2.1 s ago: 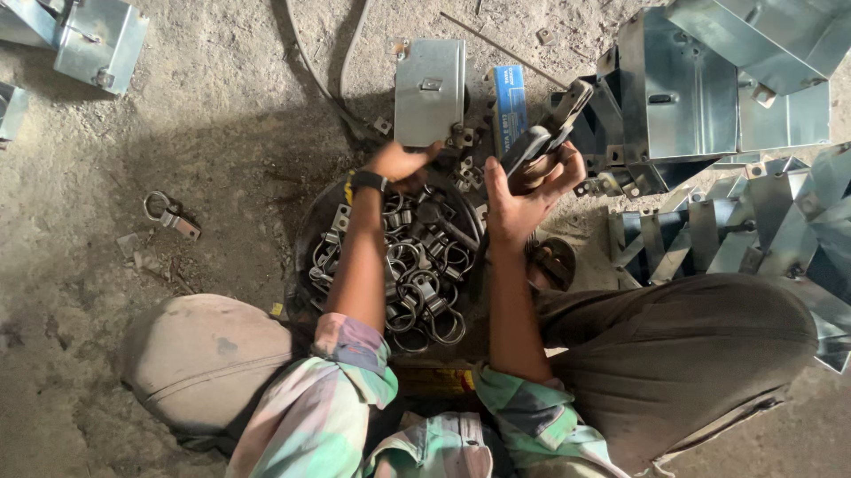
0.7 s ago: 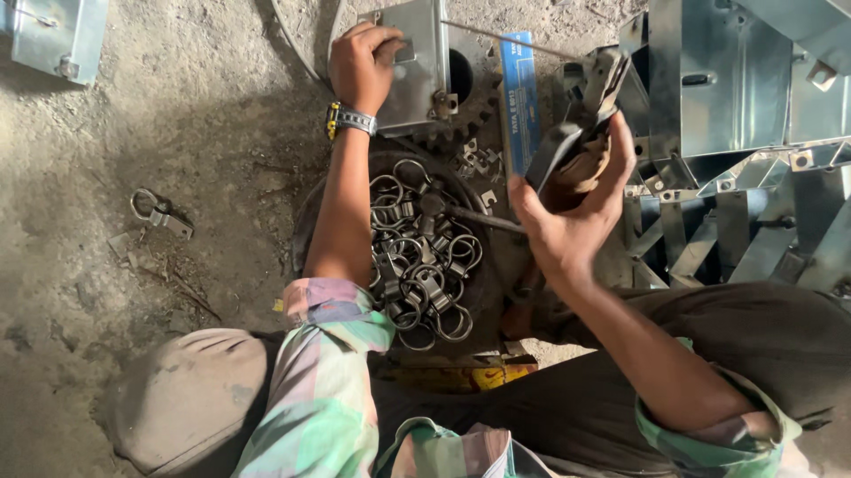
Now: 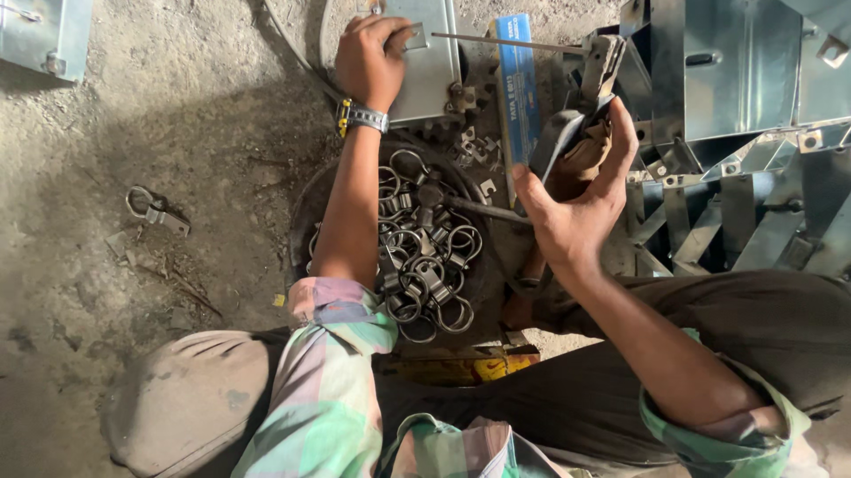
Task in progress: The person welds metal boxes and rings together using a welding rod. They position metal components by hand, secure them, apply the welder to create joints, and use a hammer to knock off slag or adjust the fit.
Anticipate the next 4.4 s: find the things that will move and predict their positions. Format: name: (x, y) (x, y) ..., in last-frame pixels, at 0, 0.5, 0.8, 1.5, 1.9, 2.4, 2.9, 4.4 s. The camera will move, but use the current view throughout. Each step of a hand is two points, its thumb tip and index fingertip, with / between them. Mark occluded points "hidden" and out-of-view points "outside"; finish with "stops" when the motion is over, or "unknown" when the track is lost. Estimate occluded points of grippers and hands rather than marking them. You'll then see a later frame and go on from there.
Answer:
electrode holder with welding rod: (578, 117) (588, 114) (586, 116) (579, 120) (582, 121) (598, 122) (587, 120) (593, 135)
galvanized metal box: (418, 56) (416, 56) (418, 58) (415, 66) (420, 67) (425, 69) (423, 71) (425, 81)
left hand: (409, 27)/(406, 21) (406, 28)/(401, 26) (404, 29)/(403, 23) (397, 35)/(386, 26) (399, 33)/(400, 27) (418, 29)/(410, 26) (401, 32)/(391, 29) (415, 36)/(404, 30)
right hand: (519, 170)/(612, 108) (527, 165)/(620, 107) (526, 165)/(616, 111) (522, 167)/(605, 113) (531, 169)/(604, 116) (539, 167)/(622, 123) (533, 165)/(610, 120) (541, 160)/(618, 123)

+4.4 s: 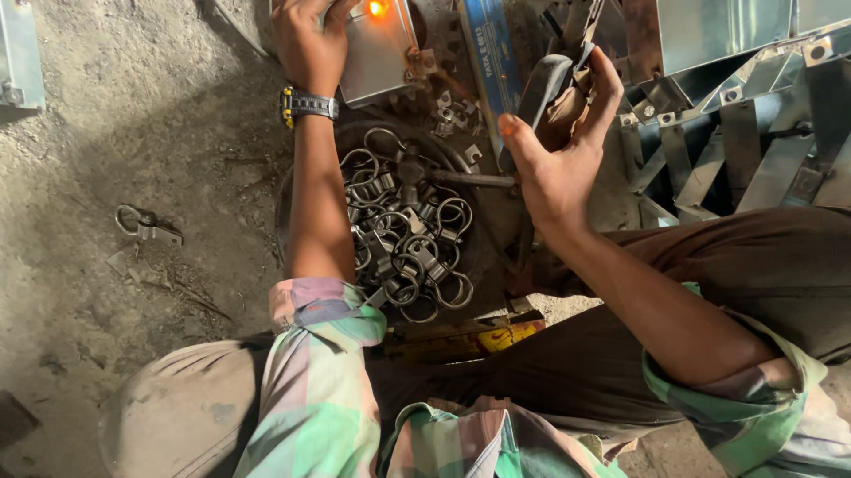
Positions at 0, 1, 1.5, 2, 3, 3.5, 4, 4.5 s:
electrode holder with welding rod: (561, 80) (608, 92) (668, 118) (709, 73) (618, 144) (513, 152) (499, 144) (412, 211)
galvanized metal box: (378, 44) (349, 29) outside outside (372, 57) (347, 83) (344, 82) (350, 94)
left hand: outside (393, 45)/(312, 57) (331, 14)/outside (225, 38)/(242, 1) (321, 100)/(276, 32) (304, 144)/(255, 66) (303, 144)/(263, 73) (306, 154)/(271, 84)
right hand: (506, 119)/(589, 60) (540, 138)/(667, 68) (610, 151)/(737, 79) (652, 111)/(803, 56) (561, 178)/(680, 120) (462, 200)/(544, 141) (457, 199)/(528, 137) (426, 251)/(420, 207)

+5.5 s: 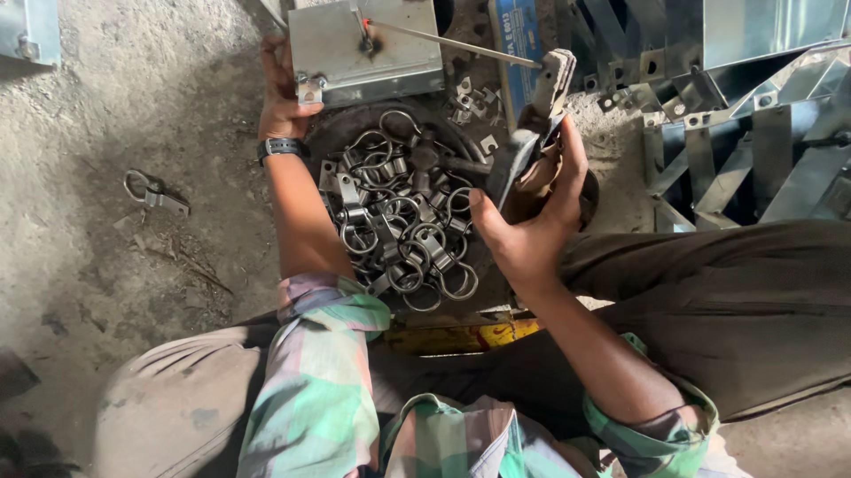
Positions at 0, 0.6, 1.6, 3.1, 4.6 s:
electrode holder with welding rod: (535, 133) (554, 111) (556, 108) (567, 109) outside
galvanized metal box: (366, 50) (361, 3) (366, 32) (364, 36) outside
left hand: (313, 113)/(278, 35) (307, 98)/(278, 38) (308, 91)/(284, 35) (318, 107)/(292, 54) (363, 11)/outside
right hand: (474, 190)/(567, 126) (489, 173)/(576, 110) (506, 165)/(585, 98) (515, 159)/(590, 97) (531, 70)/outside

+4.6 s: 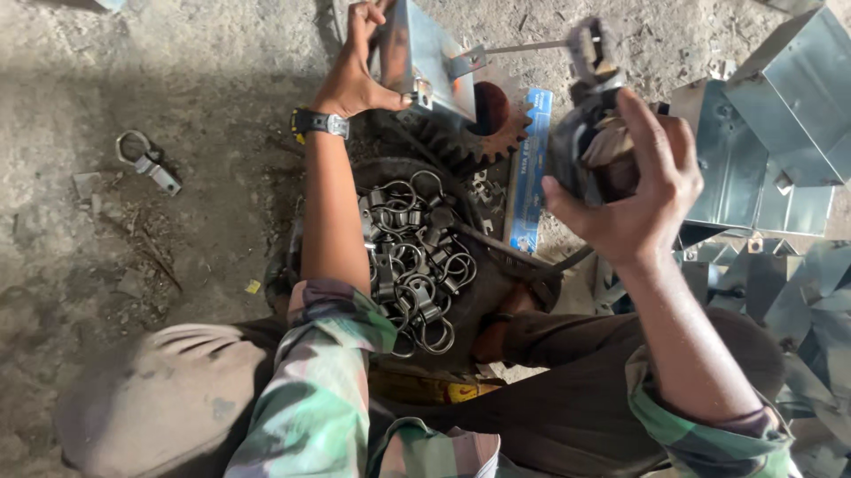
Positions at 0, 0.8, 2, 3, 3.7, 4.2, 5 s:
electrode holder with welding rod: (598, 113) (579, 106) (567, 110) (552, 106) (691, 92) (640, 71) (643, 52)
galvanized metal box: (425, 64) (439, 55) (432, 52) (427, 45) (419, 36) (387, 122) hidden
left hand: (409, 101)/(385, 18) (413, 91)/outside (408, 91)/outside (404, 85)/outside (389, 79)/outside (382, 161)/(390, 86) (203, 90)/(160, 84)
right hand: (557, 176)/(626, 101) (546, 175)/(608, 92) (533, 176)/(593, 101) (525, 175)/(577, 89) (614, 135)/(749, 84) (647, 57)/(681, 47) (629, 65)/(689, 42)

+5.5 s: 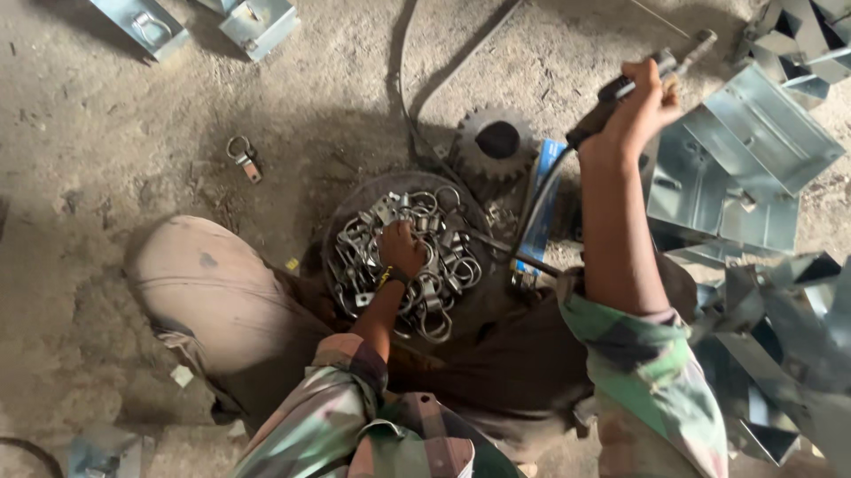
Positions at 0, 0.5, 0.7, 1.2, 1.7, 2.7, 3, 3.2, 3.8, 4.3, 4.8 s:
electrode holder with welding rod: (632, 90) (538, 196) (471, 237) (427, 243) (432, 237) hidden hidden hidden (437, 263) stops
galvanized metal box: hidden hidden hidden hidden hidden (307, 148) (307, 148) (307, 148) (307, 148) (311, 155) (262, 94)
galvanized metal box: (769, 129) (769, 129) (769, 129) (769, 129) (769, 129) (778, 160) (731, 149) (698, 141) (597, 117) (613, 119) (580, 144)
metal ring with bracket tab: hidden hidden hidden hidden hidden (464, 188) (472, 184) (472, 163) (333, 177) (343, 188) (350, 83)
left hand: (418, 241)/(409, 225) (379, 210)/(375, 206) (339, 170)/(332, 165) (377, 231)/(361, 228) (394, 236)/(383, 239) (467, 188)/(458, 184) (477, 185)/(470, 175) (479, 162)/(469, 168) (333, 169)/(324, 172) (327, 168)/(340, 182) (337, 70)/(337, 69)
right hand: (643, 66)/(661, 74) (561, 177)/(552, 183) (479, 222)/(479, 227) (431, 224)/(431, 223) (438, 223)/(460, 227) (747, 186)/(750, 187) (676, 151)/(680, 150) (646, 139)/(648, 135) (605, 105)/(599, 106) (610, 158)/(615, 155) (576, 172)/(582, 168)

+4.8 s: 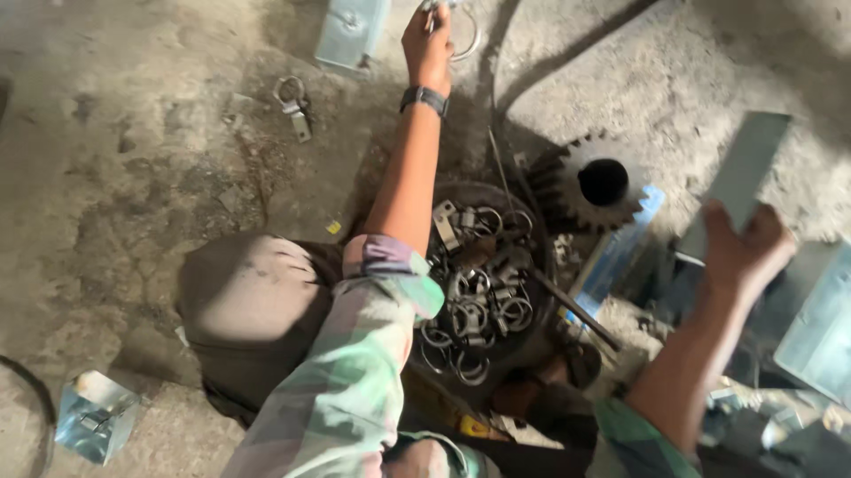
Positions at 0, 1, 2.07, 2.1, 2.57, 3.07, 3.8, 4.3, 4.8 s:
galvanized metal box: (352, 29) (447, 56) stops
galvanized metal box: (735, 183) (695, 206) (681, 218) (681, 217) (690, 223) stops
metal ring with bracket tab: (455, 27) (671, 191) (711, 201) (711, 199) (709, 197) (683, 203) (669, 195) (653, 186) (649, 192)
dark metal hammer: (561, 297) (561, 297) (561, 297) (561, 297) (561, 297) (561, 297) (561, 297) (608, 334) (610, 331)
left hand: (444, 8)/(444, 6) (694, 185)/(685, 175) (736, 185)/(742, 179) (736, 185)/(741, 179) (732, 202)/(738, 185) (703, 206)/(706, 196) (679, 159)/(665, 162) (656, 167)/(666, 169) (662, 174)/(660, 175)
right hand: (711, 211)/(722, 209) (728, 234)/(771, 191) (680, 212)/(698, 201) (682, 211)/(698, 202) (675, 211)/(692, 196) (662, 224)/(687, 198) (673, 218)/(700, 199) (576, 328)/(596, 319) (579, 320)/(601, 324)

